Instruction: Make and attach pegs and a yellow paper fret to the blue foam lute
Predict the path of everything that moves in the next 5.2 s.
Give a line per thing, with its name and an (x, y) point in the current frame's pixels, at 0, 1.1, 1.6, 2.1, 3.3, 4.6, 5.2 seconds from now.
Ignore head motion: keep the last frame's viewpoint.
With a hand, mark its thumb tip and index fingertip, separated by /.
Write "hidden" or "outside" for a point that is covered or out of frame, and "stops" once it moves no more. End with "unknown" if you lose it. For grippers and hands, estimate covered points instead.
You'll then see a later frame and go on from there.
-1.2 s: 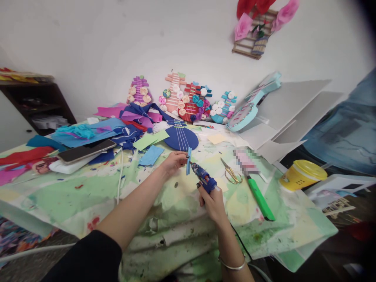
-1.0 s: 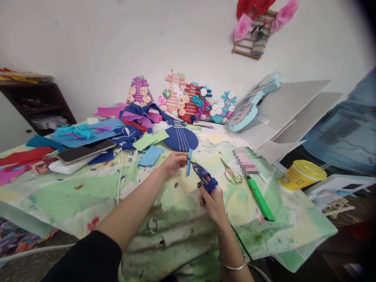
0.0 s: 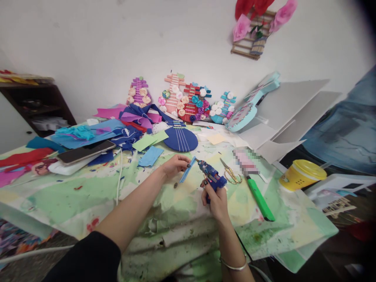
light blue rolled paper strip: (188, 170) (188, 159) (188, 159) (190, 159) (191, 160) stops
dark blue hot glue gun: (211, 174) (276, 196) (270, 197) (274, 199) stops
left hand: (189, 167)/(192, 165) (187, 156)/(187, 153) (187, 156)/(188, 154) (190, 157)/(190, 156) (191, 158)/(190, 157) (191, 158)/(191, 157) (193, 159)/(193, 159)
right hand: (206, 182)/(203, 188) (277, 209)/(277, 199) (275, 198)/(269, 187) (188, 171)/(190, 169) (194, 170)/(195, 169) (193, 172)/(190, 176) (193, 171)/(194, 164)

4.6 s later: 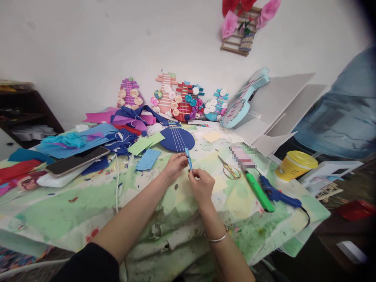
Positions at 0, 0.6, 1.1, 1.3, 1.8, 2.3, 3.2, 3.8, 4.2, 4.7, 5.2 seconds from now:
right hand: (193, 172)/(190, 176) (193, 171)/(193, 164) (194, 170)/(192, 164) (194, 169)/(194, 166) (193, 168)/(194, 168) (194, 168)/(195, 168) (191, 170)/(191, 170) stops

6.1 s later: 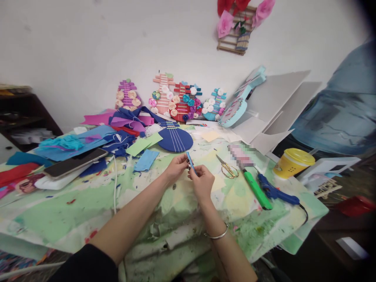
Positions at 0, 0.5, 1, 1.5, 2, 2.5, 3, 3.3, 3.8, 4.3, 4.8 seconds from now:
left hand: (192, 160)/(192, 161) (193, 163)/(192, 162) (191, 163)/(191, 160) (187, 159)/(187, 158) (187, 159)/(185, 156) (177, 151)/(174, 152) (189, 159)/(189, 157) (190, 162)/(190, 162) (189, 160)/(188, 157) (189, 160)/(187, 159) (187, 161)/(185, 156)

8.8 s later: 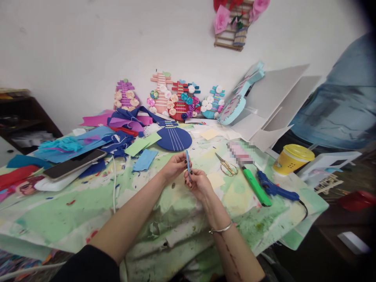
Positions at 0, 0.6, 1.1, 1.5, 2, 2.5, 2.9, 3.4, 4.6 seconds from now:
light blue rolled paper strip: (188, 163) (189, 158) (189, 157) (183, 161) (180, 162) (185, 160) (184, 167) stops
left hand: (190, 162)/(189, 162) (189, 159)/(191, 159) (180, 151)/(182, 153) (187, 159)/(186, 151) (169, 148)/(168, 149) (180, 153)/(180, 153) (186, 163)/(184, 162) (186, 163)/(188, 156) (187, 160)/(188, 155)
right hand: (187, 173)/(186, 176) (189, 167)/(188, 173) (191, 167)/(189, 171) (181, 173)/(181, 177) (181, 176)/(180, 180) (185, 174)/(184, 177) (181, 181)/(180, 178) (181, 182)/(182, 179) (184, 180)/(186, 178)

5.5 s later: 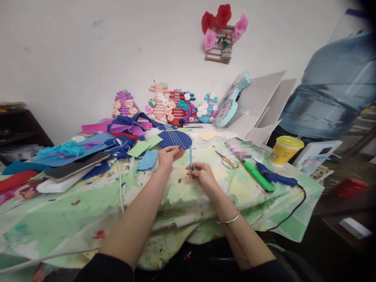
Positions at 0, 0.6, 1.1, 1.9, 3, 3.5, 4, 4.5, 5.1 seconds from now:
left hand: (182, 147)/(179, 147) (188, 150)/(189, 149) (182, 147)/(183, 146) (185, 148)/(184, 149) (191, 152)/(189, 150) (186, 148)/(184, 147) stops
right hand: (191, 172)/(187, 169) (189, 173)/(185, 172) (188, 169)/(185, 171) (191, 165)/(189, 165) (190, 167)/(187, 166) (192, 171)/(187, 166) (191, 168)/(189, 169) (194, 164)/(195, 171) (226, 163)/(227, 162)

